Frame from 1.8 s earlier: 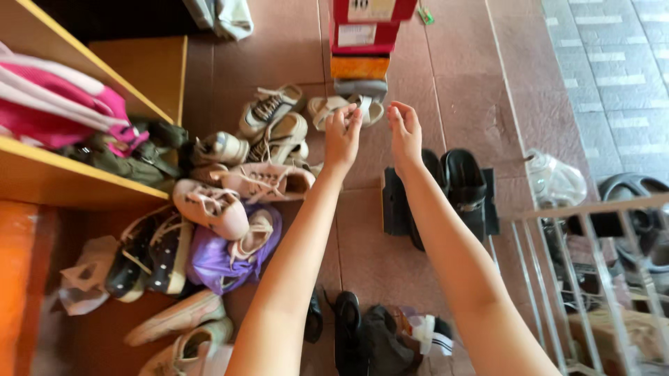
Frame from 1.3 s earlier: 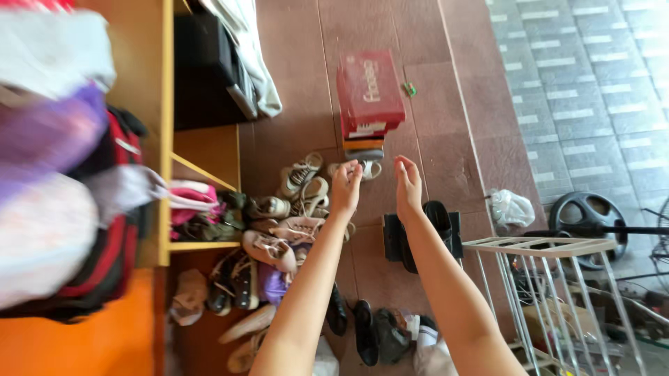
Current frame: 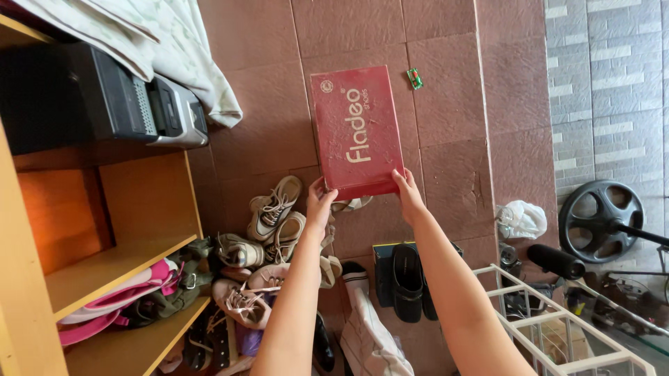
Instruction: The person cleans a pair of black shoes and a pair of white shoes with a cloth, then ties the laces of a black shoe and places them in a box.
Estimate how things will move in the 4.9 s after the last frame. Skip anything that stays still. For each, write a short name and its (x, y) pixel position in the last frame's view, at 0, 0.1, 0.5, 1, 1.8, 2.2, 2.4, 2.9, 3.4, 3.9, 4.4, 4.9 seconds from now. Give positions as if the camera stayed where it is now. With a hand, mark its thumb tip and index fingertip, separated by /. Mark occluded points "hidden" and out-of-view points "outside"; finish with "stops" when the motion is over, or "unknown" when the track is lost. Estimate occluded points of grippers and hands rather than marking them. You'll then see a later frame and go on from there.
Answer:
red Fladeo shoe box: (356, 131) (356, 134) (358, 167) (353, 217) (320, 297) (318, 312) (331, 313) (335, 328) (327, 322) (356, 331) (335, 354) (335, 363)
grey cleaning cloth: (379, 326) (379, 326) (379, 326) (379, 326) (379, 326) (379, 326) (382, 330) (379, 329) (377, 317) (325, 362) (385, 318) (375, 314)
left hand: (335, 191)/(324, 177) (333, 193)/(323, 180) (332, 223)/(317, 210) (333, 290)/(312, 275) outside/(281, 370) outside/(289, 375) outside/(300, 371) outside/(300, 374) outside/(293, 369) outside/(302, 369) outside outside
right hand: (395, 174)/(399, 165) (395, 175)/(395, 172) (393, 213)/(395, 212) (393, 274)/(394, 270) (388, 355)/(380, 335) (370, 364)/(373, 345) outside/(360, 364) outside/(361, 367) outside/(385, 375) outside (387, 356)/(384, 350) (381, 351)/(377, 339)

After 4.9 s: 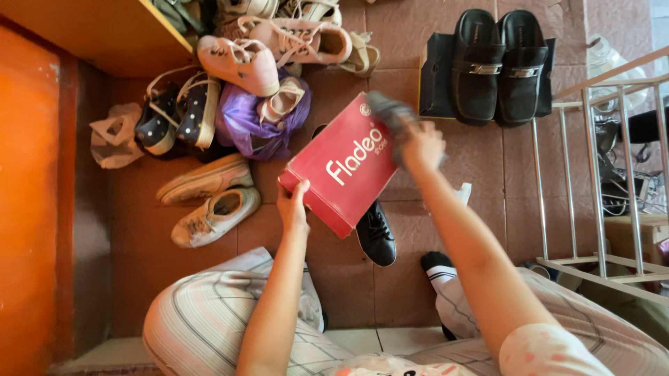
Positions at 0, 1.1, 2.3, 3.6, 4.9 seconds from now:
red Fladeo shoe box: (345, 164) (292, 137) (346, 195) stops
grey cleaning cloth: (397, 123) (429, 150) (429, 150) (429, 150) (405, 169)
black lace-up sneaker: (375, 232) (375, 185) (432, 200) (376, 185) (375, 198)
black lace-up sneaker: (348, 110) (348, 110) (409, 163) (333, 182) (326, 185)
left hand: (304, 183)/(293, 171) (243, 199)/(249, 187) (294, 187)/(295, 184) (336, 216)/(316, 199) (378, 189)/(372, 174)
right hand: (407, 137)/(403, 119) (349, 194)/(367, 173) (426, 183)/(434, 188) (395, 190)/(408, 177) (427, 185)/(417, 163)

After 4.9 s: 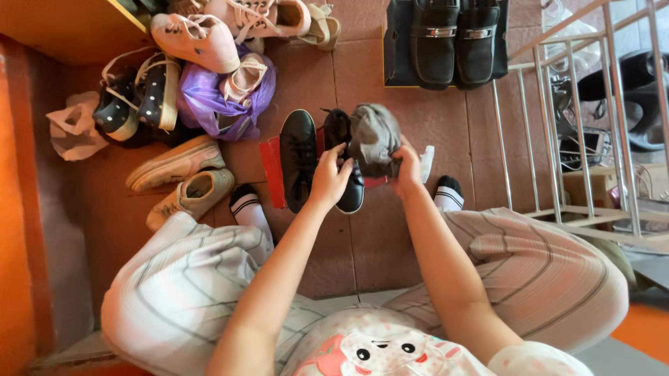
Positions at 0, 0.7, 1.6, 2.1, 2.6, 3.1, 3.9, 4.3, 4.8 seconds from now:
grey cleaning cloth: (374, 140) (354, 164) (355, 174) (359, 168) (355, 166) (364, 165) (369, 173) (346, 170) (351, 171)
left hand: (349, 161)/(343, 147) (334, 168)/(322, 154) (334, 159)/(327, 144) (333, 153)/(329, 138) (335, 154)/(330, 137) (353, 165)/(343, 130) (338, 169)/(339, 167) (272, 159)/(286, 144) (332, 193)/(329, 168)
right hand: (396, 154)/(386, 135) (374, 161)/(377, 148) (344, 163)/(343, 150) (420, 129)/(417, 117) (371, 164)/(385, 146) (385, 150)/(398, 138) (403, 151)/(401, 140) (397, 153)/(404, 131) (395, 173)/(393, 153)

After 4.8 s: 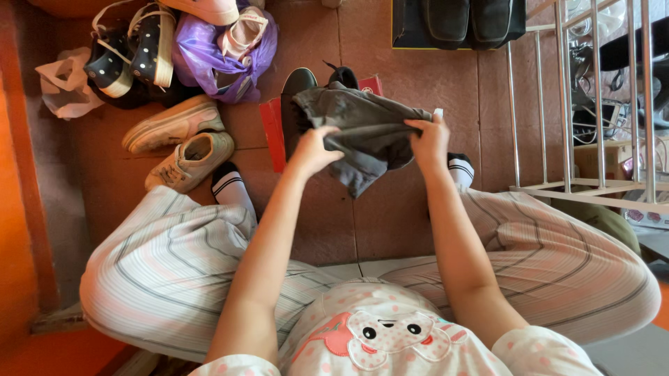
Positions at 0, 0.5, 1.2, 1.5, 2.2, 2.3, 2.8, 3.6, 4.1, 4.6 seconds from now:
grey cleaning cloth: (361, 134) (368, 122) (352, 130) (358, 147) (392, 135) (371, 138) (378, 173) (374, 124) (391, 112) (364, 98)
black lace-up sneaker: (343, 84) (343, 84) (343, 84) (343, 84) (342, 118) (343, 118) (345, 116) (342, 107) (349, 113) (344, 138)
left hand: (339, 156)/(337, 129) (323, 106)/(316, 105) (344, 124)/(334, 99) (351, 123)/(319, 83) (351, 168)/(331, 144) (352, 174)/(337, 144) (352, 172)/(337, 141) (359, 170)/(329, 126) (357, 130)/(337, 98) (347, 149)/(346, 134)
right hand: (407, 137)/(407, 116) (422, 100)/(430, 105) (371, 139)/(367, 108) (361, 157)/(370, 120) (388, 131)/(411, 112) (370, 140)/(383, 116) (373, 175)/(378, 150) (374, 119)/(380, 101) (390, 114)/(397, 93) (358, 103)/(363, 79)

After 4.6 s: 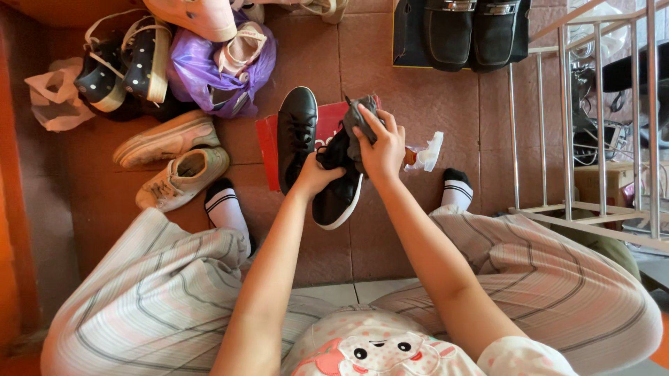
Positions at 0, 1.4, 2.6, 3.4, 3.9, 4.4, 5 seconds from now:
grey cleaning cloth: (361, 127) (392, 123) (382, 145) (392, 159) stops
black lace-up sneaker: (341, 172) (358, 158) (344, 143) (337, 153) (341, 154) (350, 166) (352, 164)
left hand: (344, 172)/(343, 157) (343, 179)/(335, 135) (345, 153)/(321, 128) (334, 140)/(327, 131) (339, 143)/(336, 139) (344, 135)/(338, 134) (353, 143)/(343, 133)
right hand: (355, 130)/(361, 107) (385, 120)/(399, 103) (382, 145)/(394, 128) (350, 145)/(353, 132) (354, 137)/(357, 133) (363, 128)/(369, 125) (357, 137)/(360, 138)

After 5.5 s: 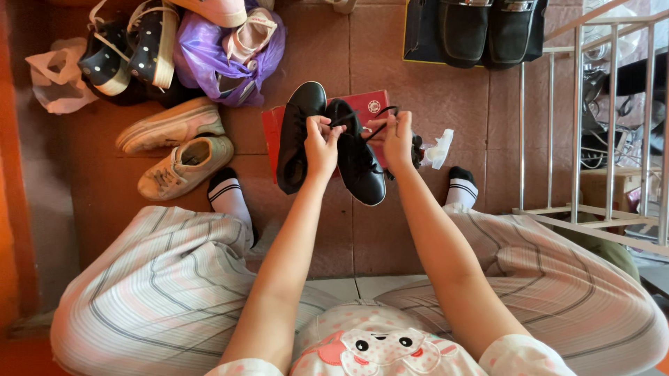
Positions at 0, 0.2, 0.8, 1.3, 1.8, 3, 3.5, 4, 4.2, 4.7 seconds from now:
black lace-up sneaker: (356, 153) (359, 147) (361, 147) (365, 145) (366, 141) (354, 147) stops
left hand: (338, 126)/(328, 122) (329, 126)/(323, 127) (345, 130)/(344, 129) (347, 124)/(347, 132) (330, 112)/(339, 124) (345, 164)/(347, 152) (345, 154)/(347, 150) (348, 155)/(353, 147) (352, 151)/(354, 149) (354, 155)/(352, 147)
right hand: (390, 117)/(390, 120) (403, 120)/(402, 122) (361, 114)/(359, 109) (365, 123)/(363, 120) (379, 110)/(381, 107) (375, 157)/(374, 149) (371, 151)/(371, 144) (369, 152)/(369, 145) (364, 150)/(370, 147) (368, 146)/(370, 142)

